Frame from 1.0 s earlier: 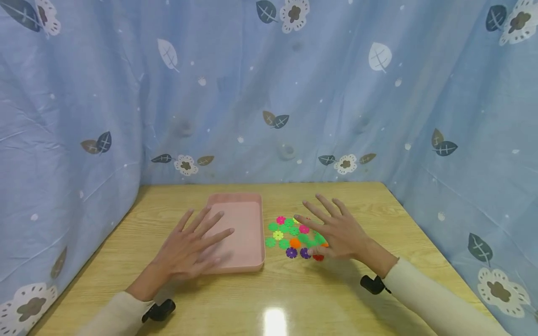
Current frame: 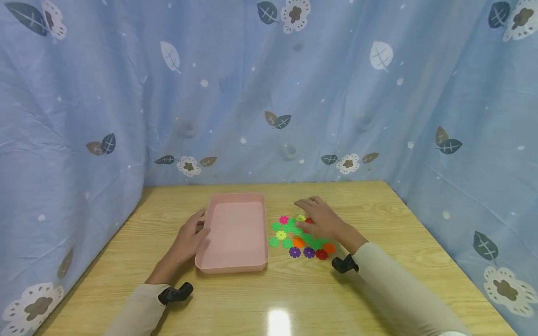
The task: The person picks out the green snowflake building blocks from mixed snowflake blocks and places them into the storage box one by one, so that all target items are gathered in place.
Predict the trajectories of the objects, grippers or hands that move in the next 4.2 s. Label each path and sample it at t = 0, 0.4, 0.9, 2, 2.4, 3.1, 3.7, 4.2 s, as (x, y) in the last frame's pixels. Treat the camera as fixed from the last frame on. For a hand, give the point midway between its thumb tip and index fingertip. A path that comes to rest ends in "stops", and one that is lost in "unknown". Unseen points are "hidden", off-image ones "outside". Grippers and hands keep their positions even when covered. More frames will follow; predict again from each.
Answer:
pink storage tray: (235, 233) (234, 232) (237, 238) (239, 245) stops
green snowflake block: (292, 222) (292, 222) (291, 220) (285, 208) (268, 203) (243, 204) (226, 211) (226, 218)
left hand: (207, 218) (205, 219) (207, 225) (206, 229) stops
right hand: (296, 215) (294, 216) (293, 221) (285, 211) (269, 203) (244, 203) (228, 210) (227, 217)

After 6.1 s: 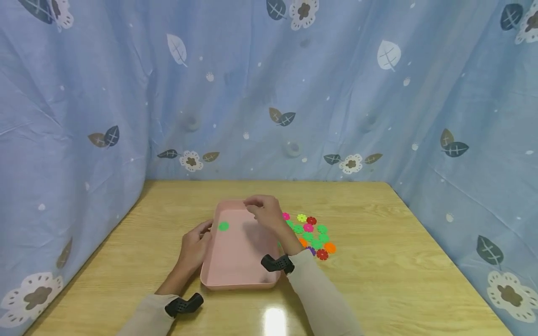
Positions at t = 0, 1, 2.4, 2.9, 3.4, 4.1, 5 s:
green snowflake block: hidden (280, 225) (275, 199) (256, 201) (239, 208) (229, 224) (233, 226)
right hand: (245, 205) (277, 222) (274, 200) (257, 198) (240, 205) (230, 221) (235, 226)

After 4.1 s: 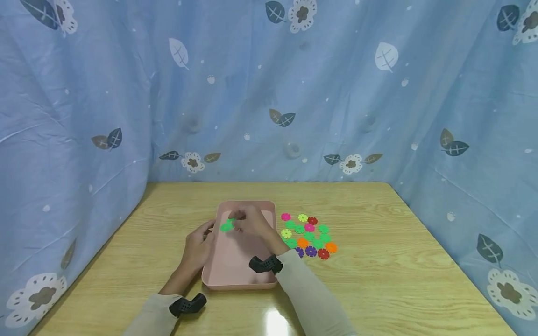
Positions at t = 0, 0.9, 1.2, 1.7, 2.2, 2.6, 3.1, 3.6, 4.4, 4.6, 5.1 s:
right hand: (232, 221) (236, 226) (239, 226) (238, 221) (245, 210) (260, 204) (279, 204) (283, 215) (288, 226) stops

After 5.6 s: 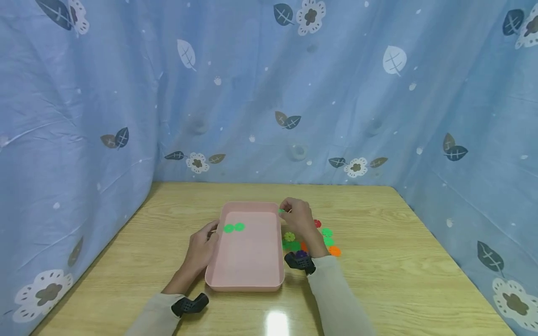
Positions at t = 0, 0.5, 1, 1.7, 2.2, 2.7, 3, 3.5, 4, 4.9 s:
green snowflake block: (282, 212) (262, 207) (245, 209) (242, 217) (245, 223) (244, 225) (244, 226) (245, 227) stops
right hand: (280, 213) (261, 207) (245, 207) (243, 215) (246, 220) (247, 221) (247, 221) (247, 224) (248, 226) (244, 226)

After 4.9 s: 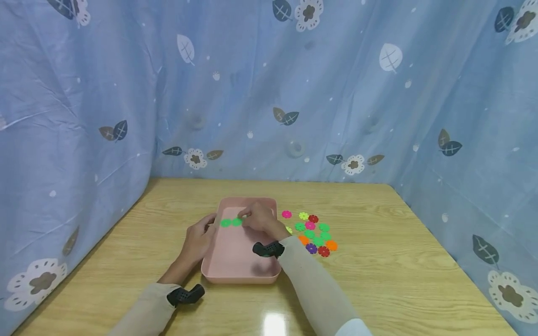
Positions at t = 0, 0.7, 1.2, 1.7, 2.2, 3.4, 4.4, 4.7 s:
green snowflake block: (300, 227) (300, 227) (300, 227) (300, 228) (300, 229) (281, 211) (262, 212) (257, 214)
right hand: (241, 220) (276, 203) (292, 219) (294, 230) (300, 231) (283, 209) (264, 209) (260, 212)

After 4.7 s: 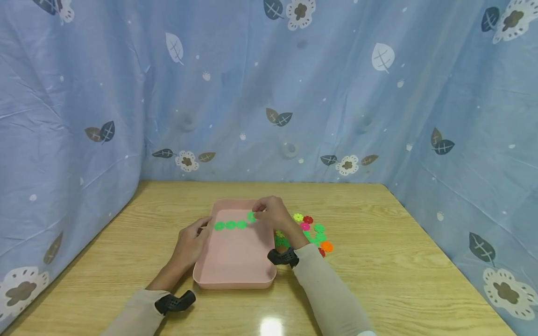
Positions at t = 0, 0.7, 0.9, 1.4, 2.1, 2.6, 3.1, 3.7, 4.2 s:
right hand: (254, 214) (255, 219) (254, 220) (253, 224) (251, 219) (263, 208) (282, 221) (286, 241) (287, 241)

